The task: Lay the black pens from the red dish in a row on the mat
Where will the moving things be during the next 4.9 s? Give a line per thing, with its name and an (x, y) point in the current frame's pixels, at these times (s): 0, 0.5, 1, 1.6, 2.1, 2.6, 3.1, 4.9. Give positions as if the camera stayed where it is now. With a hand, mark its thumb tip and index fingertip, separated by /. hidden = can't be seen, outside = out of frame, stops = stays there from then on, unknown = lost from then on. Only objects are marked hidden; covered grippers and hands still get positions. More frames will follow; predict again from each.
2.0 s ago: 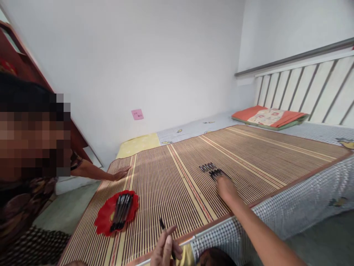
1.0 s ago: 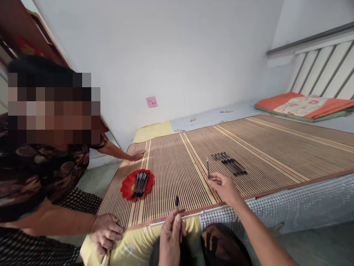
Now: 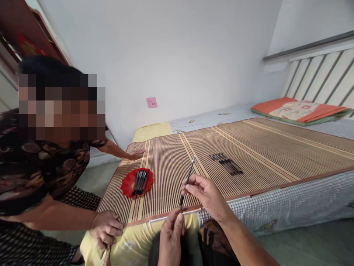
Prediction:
clear pen barrel with black grip: (180, 207) (179, 205) (179, 206) (185, 206) (186, 206) (185, 202) (183, 203) (180, 197)
pen refill with black tip: (189, 175) (181, 179) (180, 192) hidden hidden hidden hidden hidden
left hand: (182, 213)/(186, 209) (181, 211)/(186, 208) (180, 213)/(184, 209) (185, 209)/(190, 210) (186, 212)/(190, 215) (185, 211)/(191, 213) (184, 210)/(191, 214) (183, 202)/(183, 204)
right hand: (185, 184)/(183, 185) (181, 192)/(177, 190) (182, 182)/(175, 183) (183, 189)/(187, 193) (183, 188)/(185, 193) (186, 184)/(181, 186) (185, 186)/(178, 188) (212, 158)/(210, 160)

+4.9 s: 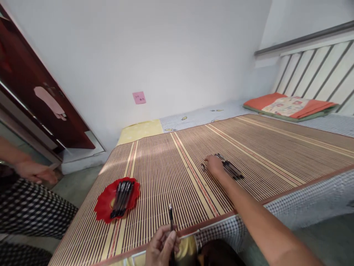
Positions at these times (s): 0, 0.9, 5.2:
clear pen barrel with black grip: (171, 221) (179, 250) (118, 196)
clear pen cap with black clip: (204, 167) (193, 210) hidden
left hand: (175, 232)/(176, 229) outside/(183, 252) (120, 192)/(117, 196)
right hand: (207, 162)/(205, 164) (193, 209)/(191, 201) unknown

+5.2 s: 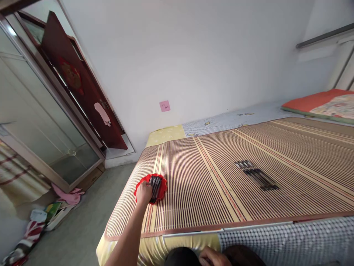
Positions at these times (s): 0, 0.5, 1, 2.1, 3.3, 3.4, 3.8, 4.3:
clear pen barrel with black grip: hidden hidden hidden (255, 175) (245, 180) (244, 180) (240, 177) (233, 180)
left hand: (151, 182)/(149, 186) (156, 182)/(145, 178) (156, 184)/(147, 179) unknown

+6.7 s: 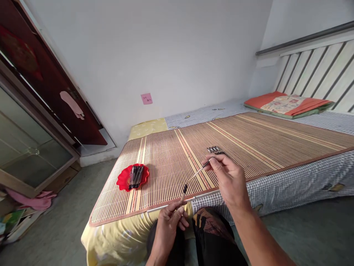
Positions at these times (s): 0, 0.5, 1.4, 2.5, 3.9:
clear pen barrel with black grip: (182, 198) (183, 198) (182, 198) (185, 193) (187, 191)
pen refill with black tip: (198, 172) (199, 173) (198, 172) (184, 174) hidden
right hand: (211, 158)/(206, 159) (210, 156)/(206, 157) (209, 154)/(205, 153) (182, 176)/(177, 181) (188, 167)/(184, 171)

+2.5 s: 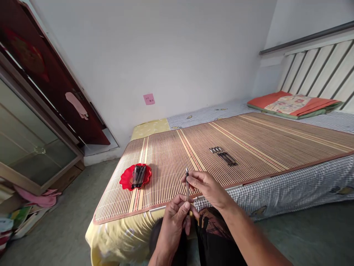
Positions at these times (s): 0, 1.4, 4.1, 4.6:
clear pen barrel with black grip: (188, 192) (190, 190) (171, 196) (179, 202)
clear pen cap with black clip: (211, 151) (211, 151) (202, 159) (184, 174)
left hand: (191, 199)/(192, 205) (192, 201)/(193, 207) (173, 207)/(174, 208) (179, 216)/(179, 213)
right hand: (185, 176)/(180, 180) (190, 167)/(187, 171) (200, 161)/(199, 161) (184, 171)/(185, 170)

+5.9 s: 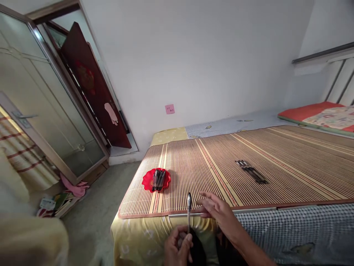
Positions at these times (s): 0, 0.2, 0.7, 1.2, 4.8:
clear pen barrel with black grip: (177, 206) (171, 205) (156, 180) (156, 179) hidden
right hand: (205, 198)/(201, 193) (252, 177)/(248, 174) (218, 221)/(213, 218) (219, 220)/(215, 220) (228, 183)/(226, 181)

